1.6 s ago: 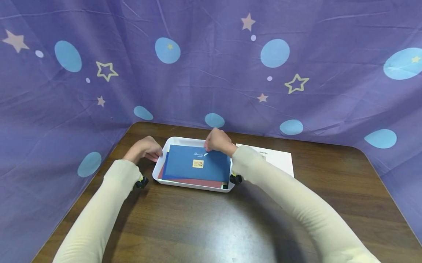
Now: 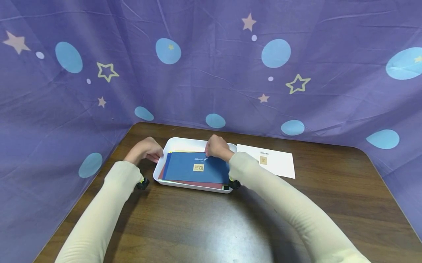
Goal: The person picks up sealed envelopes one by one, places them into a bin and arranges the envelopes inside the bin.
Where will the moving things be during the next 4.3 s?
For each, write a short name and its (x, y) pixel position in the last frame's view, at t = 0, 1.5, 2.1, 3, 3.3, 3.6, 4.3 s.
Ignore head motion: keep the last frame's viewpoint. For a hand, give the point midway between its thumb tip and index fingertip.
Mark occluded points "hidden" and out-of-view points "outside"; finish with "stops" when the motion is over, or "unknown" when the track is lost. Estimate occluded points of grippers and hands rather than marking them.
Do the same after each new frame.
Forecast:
right hand: (202, 154) (223, 146) (260, 147) (280, 155) stops

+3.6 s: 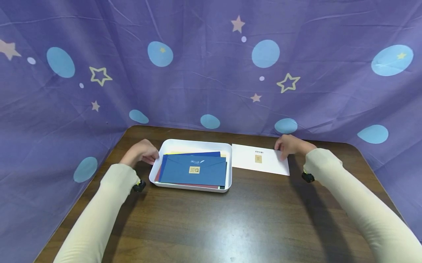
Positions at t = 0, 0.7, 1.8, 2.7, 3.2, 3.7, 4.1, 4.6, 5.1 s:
white envelope with gold sticker: (260, 159) (260, 159) (260, 159) (261, 158) (261, 156) (261, 155) (261, 155) (264, 154) (269, 154)
right hand: (274, 155) (274, 156) (276, 156) (280, 152) (280, 153) (282, 151) (282, 150) (286, 149) (292, 149)

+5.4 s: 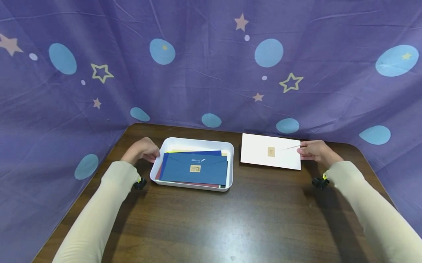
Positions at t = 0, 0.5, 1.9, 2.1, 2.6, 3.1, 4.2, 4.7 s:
white envelope with gold sticker: (271, 151) (265, 148) (238, 158) (236, 158) (228, 159) (219, 159) (202, 157) (199, 157)
right hand: (293, 148) (287, 145) (259, 146) (257, 146) (249, 148) (240, 149) (224, 149) (221, 149)

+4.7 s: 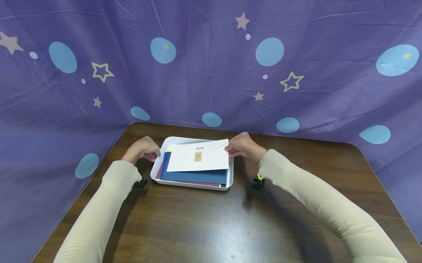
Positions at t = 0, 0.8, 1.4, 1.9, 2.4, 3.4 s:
white envelope with gold sticker: (199, 156) (193, 158) stops
right hand: (221, 148) (217, 150) (216, 153) stops

